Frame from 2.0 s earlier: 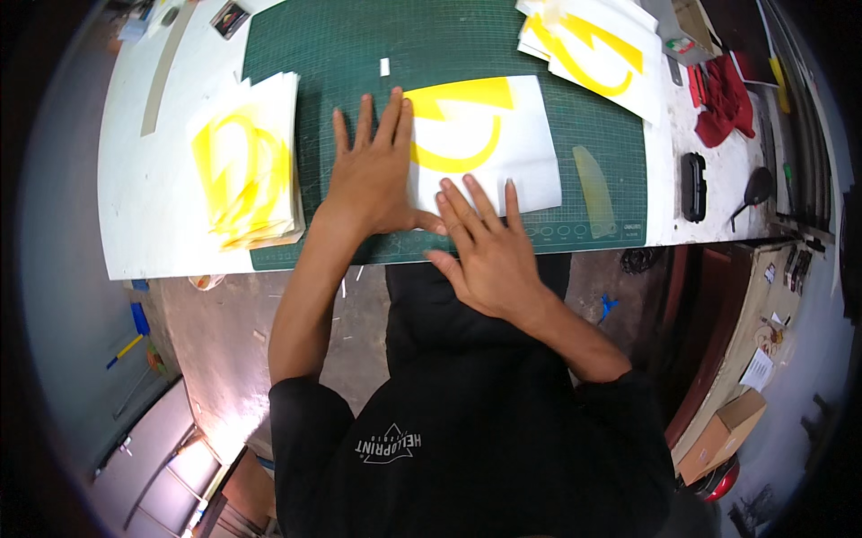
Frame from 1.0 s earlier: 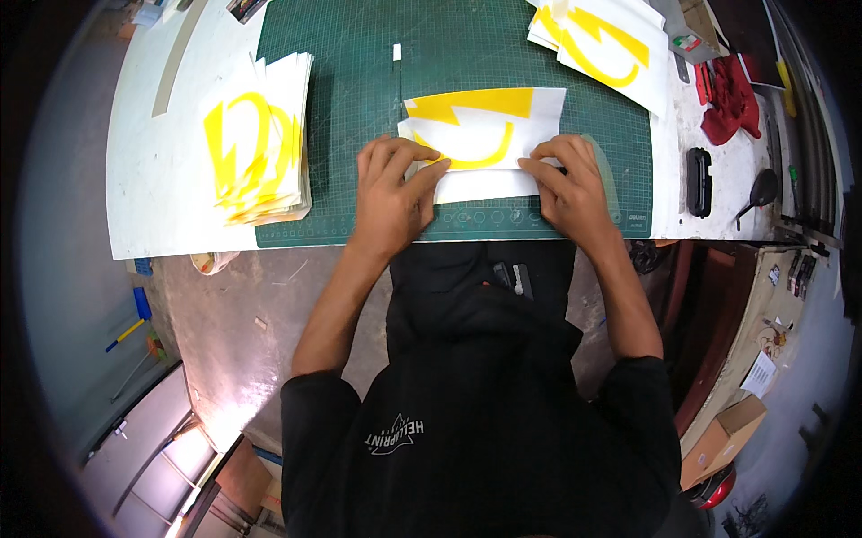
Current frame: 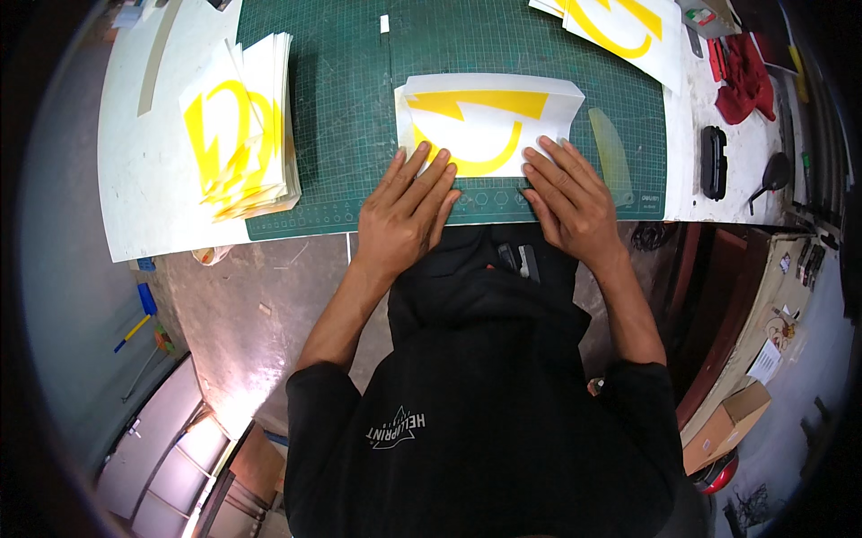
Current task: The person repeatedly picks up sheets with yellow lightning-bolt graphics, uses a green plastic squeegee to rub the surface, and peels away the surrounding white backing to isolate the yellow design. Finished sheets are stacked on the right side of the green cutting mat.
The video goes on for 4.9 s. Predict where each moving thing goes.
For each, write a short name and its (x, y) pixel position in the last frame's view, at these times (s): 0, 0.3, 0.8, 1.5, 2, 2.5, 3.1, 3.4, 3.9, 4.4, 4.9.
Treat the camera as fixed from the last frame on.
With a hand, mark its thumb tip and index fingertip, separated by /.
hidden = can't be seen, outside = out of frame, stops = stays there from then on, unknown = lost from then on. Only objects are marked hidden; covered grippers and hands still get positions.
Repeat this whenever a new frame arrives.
translucent green plastic squeegee: (612, 156) (612, 156) (612, 156) (612, 156) (612, 156) (612, 156) (612, 156) (597, 160) (579, 165) (572, 115) (577, 107)
left hand: (451, 195)/(454, 168) (449, 194)/(454, 169) (450, 190)/(452, 167) (429, 176)/(435, 156) (408, 173)/(408, 151) (498, 206)/(491, 164) (489, 159)/(444, 88) (487, 161)/(434, 96) (493, 162)/(437, 98) (496, 168)/(435, 100) (499, 170)/(437, 98)
right hand: (528, 194)/(524, 169) (529, 193)/(525, 170) (530, 190)/(524, 169) (470, 173)/(456, 153) (567, 174)/(567, 155) (505, 111)/(496, 81) (456, 142)/(466, 90) (586, 144)/(614, 119) (586, 178)/(612, 171) (578, 134)/(590, 115) (575, 130)/(584, 106)

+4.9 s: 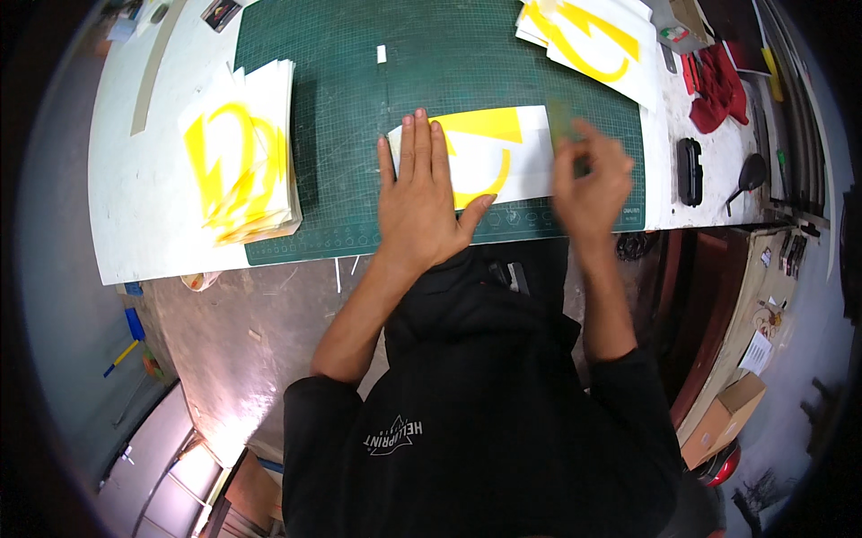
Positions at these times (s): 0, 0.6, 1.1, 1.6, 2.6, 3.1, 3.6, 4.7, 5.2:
white sheet with yellow lightning-bolt graphic: (473, 156) (485, 160) (482, 155) (473, 147) (470, 138) (211, 130) (223, 146) stops
white sheet with yellow lightning-bolt graphic: (593, 39) (593, 39) (593, 39) (593, 39) (593, 39) (594, 39) (553, 89) (464, 167) (496, 186)
translucent green plastic squeegee: (562, 132) (592, 164) (536, 222) (494, 263) (603, 170) (640, 190) stops
left hand: (490, 192)/(430, 125) (501, 214)/(434, 154) (448, 99)/(481, 108) (468, 162)/(465, 118) (494, 229)/(500, 187) (209, 190)/(209, 175) (283, 235)/(262, 219) (370, 179)/(399, 178) (400, 163)/(424, 177)
right hand: (559, 152)/(566, 129) (581, 183)/(587, 166) (471, 233)/(454, 227) (517, 268)/(510, 259) (594, 175)/(610, 150) (605, 89)/(602, 82) (592, 152)/(577, 124) (545, 174)/(542, 172) (572, 206)/(573, 207)

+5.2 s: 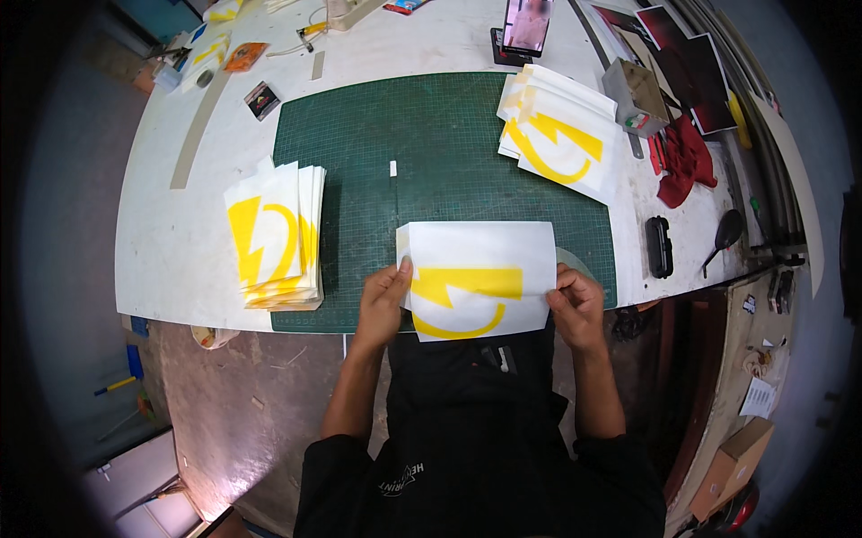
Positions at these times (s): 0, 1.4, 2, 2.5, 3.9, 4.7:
white sheet with yellow lightning-bolt graphic: (478, 280) (480, 284) (482, 278) (472, 281) (456, 266) (455, 221)
left hand: (405, 261)/(424, 273) (427, 281)/(426, 259) (428, 276)/(427, 254) (422, 286)/(422, 260) (403, 274)/(423, 254) (444, 279)/(449, 252)
right hand: (543, 292)/(545, 293) (534, 291)/(538, 291) (537, 293)/(538, 290) (513, 295)/(512, 277) (530, 263)/(514, 250) (498, 243)/(510, 218)

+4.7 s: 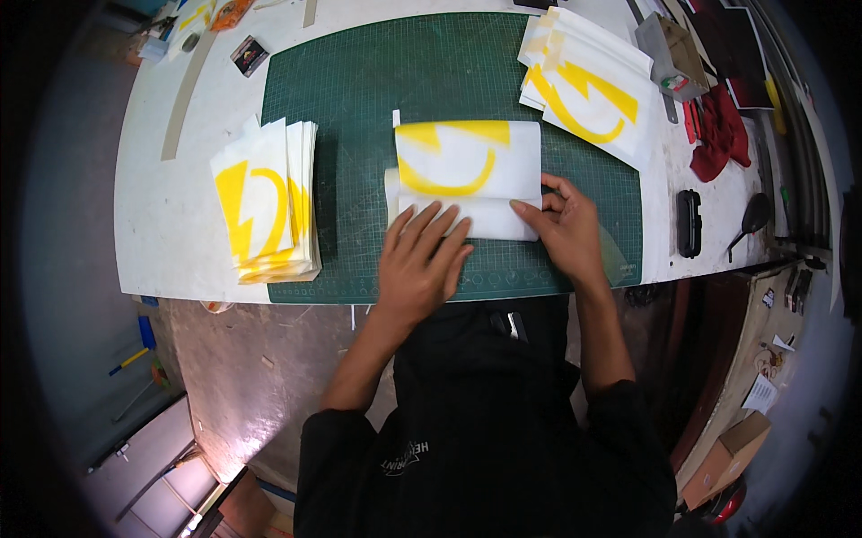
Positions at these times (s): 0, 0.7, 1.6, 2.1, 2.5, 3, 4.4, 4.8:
white sheet with yellow lightning-bolt graphic: (467, 180) (465, 180) (478, 200) (480, 194) (480, 192) (488, 197) stops
left hand: (455, 245)/(460, 216) (468, 268)/(459, 223) (470, 267)/(462, 242) (472, 253)/(461, 193) (475, 256)/(450, 175) (463, 276)/(449, 174) (448, 280)/(423, 150) unknown
right hand: (516, 205)/(530, 177) (503, 252)/(502, 231) (555, 146)/(549, 122) (471, 230)/(479, 181) (465, 228)/(477, 172) (471, 217)/(459, 175) (480, 292)/(487, 246) (570, 259)/(586, 227)

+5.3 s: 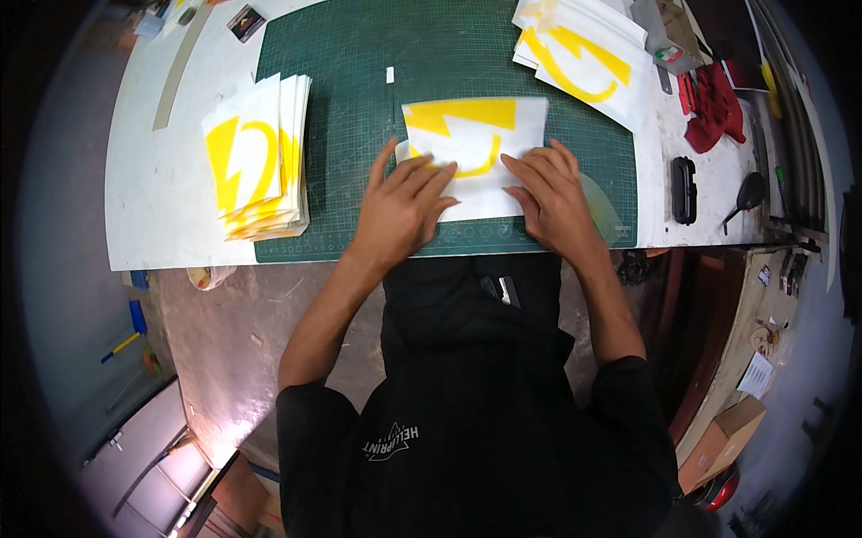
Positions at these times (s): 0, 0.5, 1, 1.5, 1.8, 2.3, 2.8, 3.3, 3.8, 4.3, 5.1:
white sheet with yellow lightning-bolt graphic: (474, 156) (479, 170) (476, 172) (478, 172) (477, 171) (475, 169) (471, 172) (478, 174) (471, 175) (469, 177) (478, 167)
translucent green plastic squeegee: (602, 210) (602, 210) (602, 210) (602, 210) (602, 210) (602, 210) (602, 210) (602, 210) (585, 188) (558, 138) (446, 148)
left hand: (442, 201)/(447, 157) (450, 235)/(452, 207) (446, 233)/(450, 206) (435, 234)/(436, 208) (480, 246)/(470, 203) (486, 221)/(482, 190) (482, 212)/(475, 185) (484, 206)/(451, 141) (482, 207)/(433, 149) (483, 210)/(433, 146) (426, 119)/(460, 113)
right hand: (521, 190)/(506, 164) (507, 241)/(501, 212) (506, 241)/(502, 212) (481, 241)/(476, 208) (530, 241)/(531, 210) (496, 136)/(491, 118) (487, 159)/(487, 147) (469, 185)/(480, 140) (591, 204)/(611, 185) (544, 165)/(546, 140) (481, 166)/(463, 151)

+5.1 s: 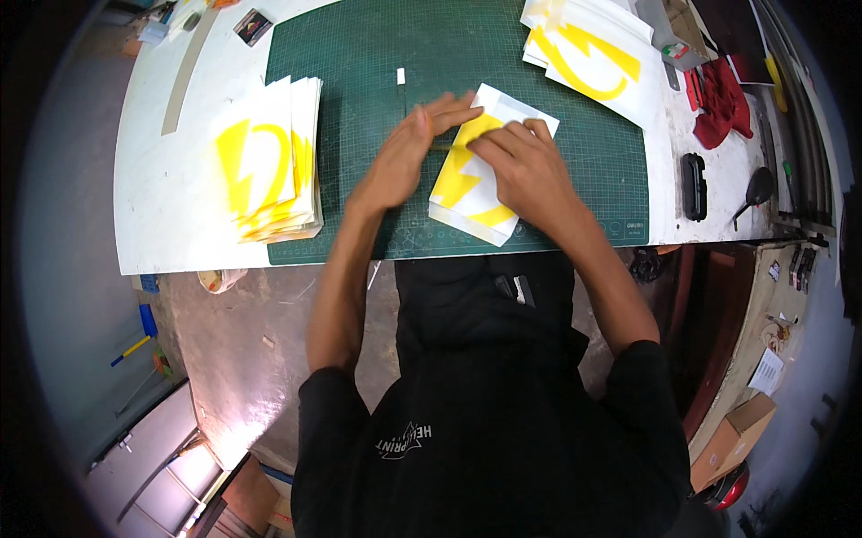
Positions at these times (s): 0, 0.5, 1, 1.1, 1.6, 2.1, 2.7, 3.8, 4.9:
white sheet with yellow lightning-bolt graphic: (492, 167) (497, 163) (479, 156) (479, 158) (484, 170) (484, 163) (453, 128) (258, 164) (265, 157)
translucent green plastic squeegee: (461, 148) (484, 257) (490, 216) (486, 229) (492, 253) (541, 200) (584, 168) (588, 178) (573, 183)
left hand: (441, 120)/(472, 113) (474, 172)/(482, 138) (472, 186)/(476, 151) (471, 189)/(478, 154) (474, 207)/(480, 170) (479, 232)/(482, 174) (430, 192)/(431, 180) (277, 205)/(275, 197) (257, 114)/(230, 120)
right hand: (494, 166)/(476, 151) (527, 259)/(506, 247) (530, 227)/(508, 214) (529, 236)/(506, 225) (520, 260)/(504, 251) (563, 217)/(557, 195) (596, 184)/(603, 168) (600, 187)/(605, 171) (263, 156)/(322, 133)

